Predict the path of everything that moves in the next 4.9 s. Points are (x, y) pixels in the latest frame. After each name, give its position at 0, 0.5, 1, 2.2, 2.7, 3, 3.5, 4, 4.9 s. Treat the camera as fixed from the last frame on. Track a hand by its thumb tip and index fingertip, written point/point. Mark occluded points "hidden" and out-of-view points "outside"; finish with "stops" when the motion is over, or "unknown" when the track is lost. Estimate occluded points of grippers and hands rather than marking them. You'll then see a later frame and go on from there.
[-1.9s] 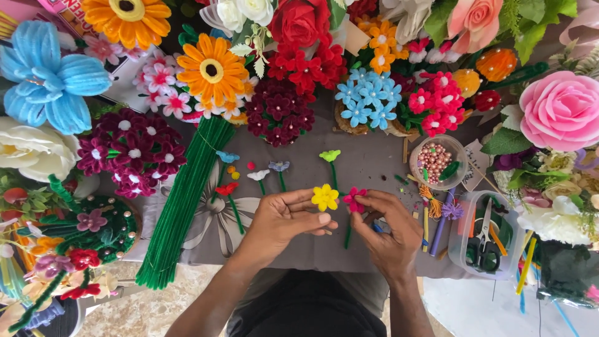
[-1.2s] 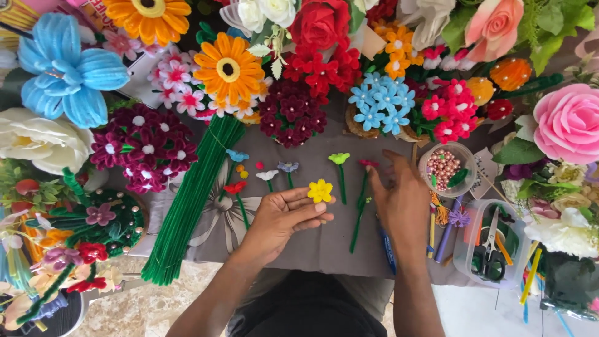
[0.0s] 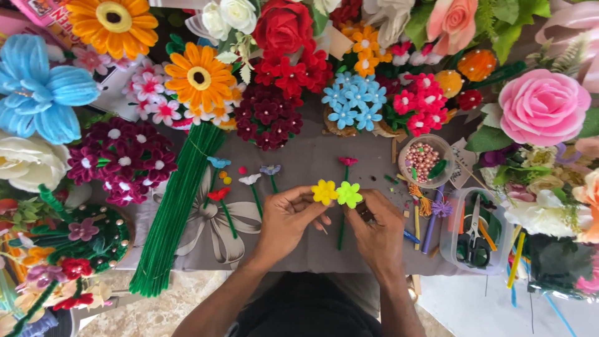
yellow pipe-cleaner flower with green stem: (324, 192) (321, 177) stops
lime-green pipe-cleaner flower with green stem: (348, 195) (354, 191) (348, 201) (358, 213) (356, 215) (348, 215) (356, 221) (364, 217) (363, 209)
short orange pipe-cleaner piece: (488, 238) (488, 238) (488, 238) (488, 238) (488, 238) (488, 238) (487, 236) (488, 237) (364, 221)
left hand: (328, 203)/(327, 190) (331, 190)/(330, 185) (345, 215)/(346, 199) (350, 223)/(351, 221) (350, 226)/(351, 221) (345, 227)/(343, 223) (354, 232)/(358, 228) (361, 224)/(362, 211) (351, 216)/(357, 203)
right hand: (348, 202)/(346, 195) (351, 204)/(351, 202) (350, 218)/(350, 212) (360, 242)/(359, 236) (361, 246)/(361, 237) (458, 249)/(461, 242) (499, 250)/(499, 248) (495, 253)/(496, 258) (373, 240)/(376, 241)

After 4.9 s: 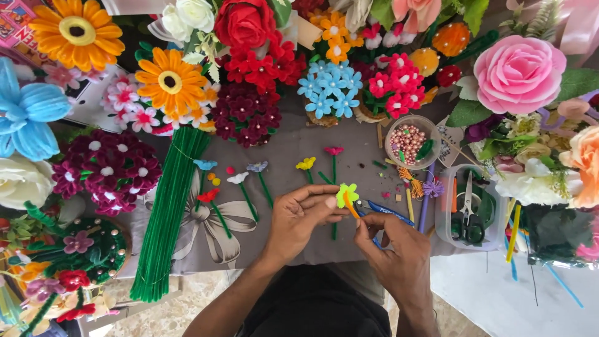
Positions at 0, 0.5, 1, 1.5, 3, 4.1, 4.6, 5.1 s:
lime-green pipe-cleaner flower with green stem: (346, 195) (341, 195) (338, 196) (337, 196) (328, 183) (336, 189) (346, 184) (342, 191)
short orange pipe-cleaner piece: (351, 207) (348, 213) (348, 212) (346, 207) (345, 198) (469, 205) (471, 203) (458, 200)
left hand: (335, 202)/(341, 189) (341, 203)/(340, 184) (341, 200)/(342, 185) (341, 200)/(343, 187) (333, 184)/(337, 175) (331, 191)/(332, 183) (338, 185)/(338, 176) (339, 193)/(341, 186)
right hand: (359, 224)/(363, 225) (352, 226)/(355, 227) (356, 225)/(358, 221) (353, 218)/(351, 209) (351, 212)/(351, 213) (472, 220)/(475, 219) (474, 219)/(476, 218) (431, 213)/(438, 201)

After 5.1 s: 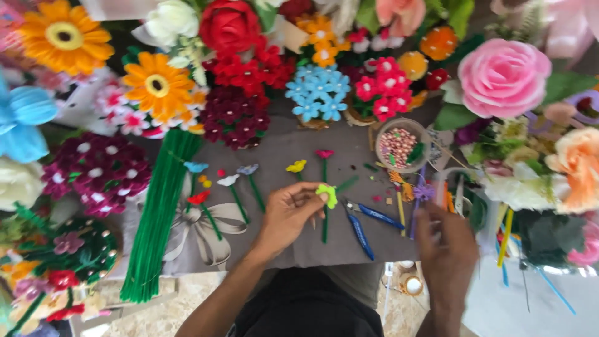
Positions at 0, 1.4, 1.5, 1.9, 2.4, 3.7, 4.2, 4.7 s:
yellow pipe-cleaner flower with green stem: (297, 168) (297, 168) (297, 168) (297, 168) (297, 168) (274, 180) (267, 187) (260, 201)
lime-green pipe-cleaner flower with green stem: (328, 195) (347, 166) (351, 165) (367, 147) (343, 163) (335, 171) stops
left hand: (327, 197)/(330, 190) (259, 269)/(268, 258) (259, 276)/(268, 264) (243, 302)/(252, 286) outside/(120, 327) outside outside outside/(33, 335)
right hand: (420, 217)/(427, 205) (345, 188)/(353, 188) (346, 186)/(356, 186) (357, 164)/(371, 166) (341, 178)/(349, 173) (268, 206)/(277, 201) (278, 204)/(283, 201) (272, 214)/(278, 207)

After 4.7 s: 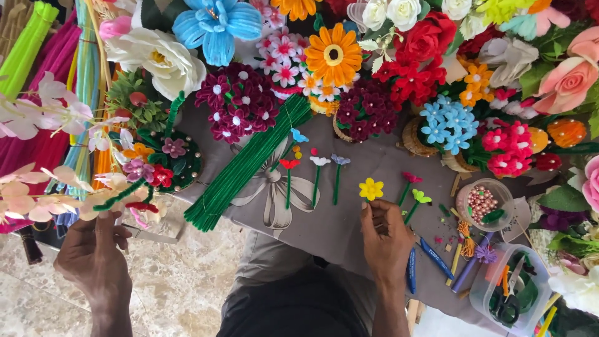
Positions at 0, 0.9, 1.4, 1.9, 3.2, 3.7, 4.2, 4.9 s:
left hand: (106, 209)/(114, 211) outside outside (6, 231)/(8, 231) outside outside outside/(6, 290) unknown
right hand: (363, 207)/(370, 203) (373, 202)/(379, 210) unknown

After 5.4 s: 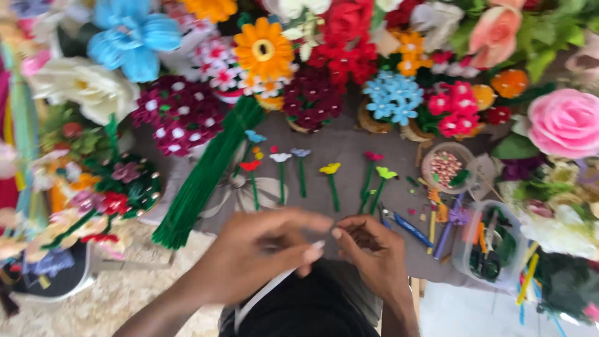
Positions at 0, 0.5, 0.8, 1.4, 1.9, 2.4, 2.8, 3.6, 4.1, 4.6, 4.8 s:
white pipe cleaner: (267, 288) (292, 245) (299, 234) (311, 231) (328, 230) (350, 225) (326, 225) (304, 228) (346, 221) (295, 228) (294, 224)
left hand: (313, 254)/(324, 236) (364, 206)/(368, 192) (361, 198)/(364, 202) (364, 194)/(364, 195) (367, 190)/(368, 192) (373, 191)/(372, 193) (368, 191)/(367, 192) (366, 193)/(367, 194) (366, 184)/(366, 183) (360, 192)/(362, 192) (361, 193)/(361, 191)
right hand: (338, 231)/(340, 228) (366, 217)/(365, 207) (371, 204)/(367, 198) (377, 192)/(376, 187) (383, 190)/(386, 191) (386, 191)/(388, 188) (392, 187)/(387, 186) (375, 196)/(375, 198) (373, 179)/(369, 179) (371, 186)/(367, 187) (368, 189)/(367, 190)

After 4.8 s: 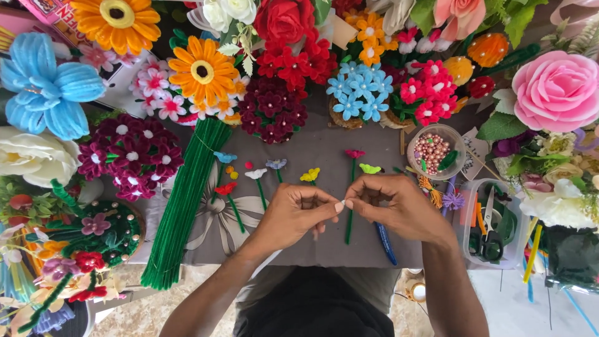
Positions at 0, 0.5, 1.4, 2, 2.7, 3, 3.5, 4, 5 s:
white pipe cleaner: (273, 256) (316, 239) (313, 240) (297, 237) (302, 236) (299, 238) (314, 239) (298, 228) (298, 229)
left hand: (340, 208)/(341, 204) (341, 196)/(343, 194) (341, 195)/(343, 195) (339, 203)/(339, 203) (333, 195)/(337, 196) (338, 204)/(339, 203) (338, 196)/(343, 195) (334, 187)/(336, 188) (333, 185)/(337, 186)
right hand: (346, 203)/(344, 205) (345, 188)/(342, 190) (346, 186)/(340, 191) (347, 195)/(341, 197) (349, 186)/(343, 184) (346, 201)/(340, 201) (346, 185)/(342, 189) (345, 181)/(340, 179) (344, 181)/(339, 180)

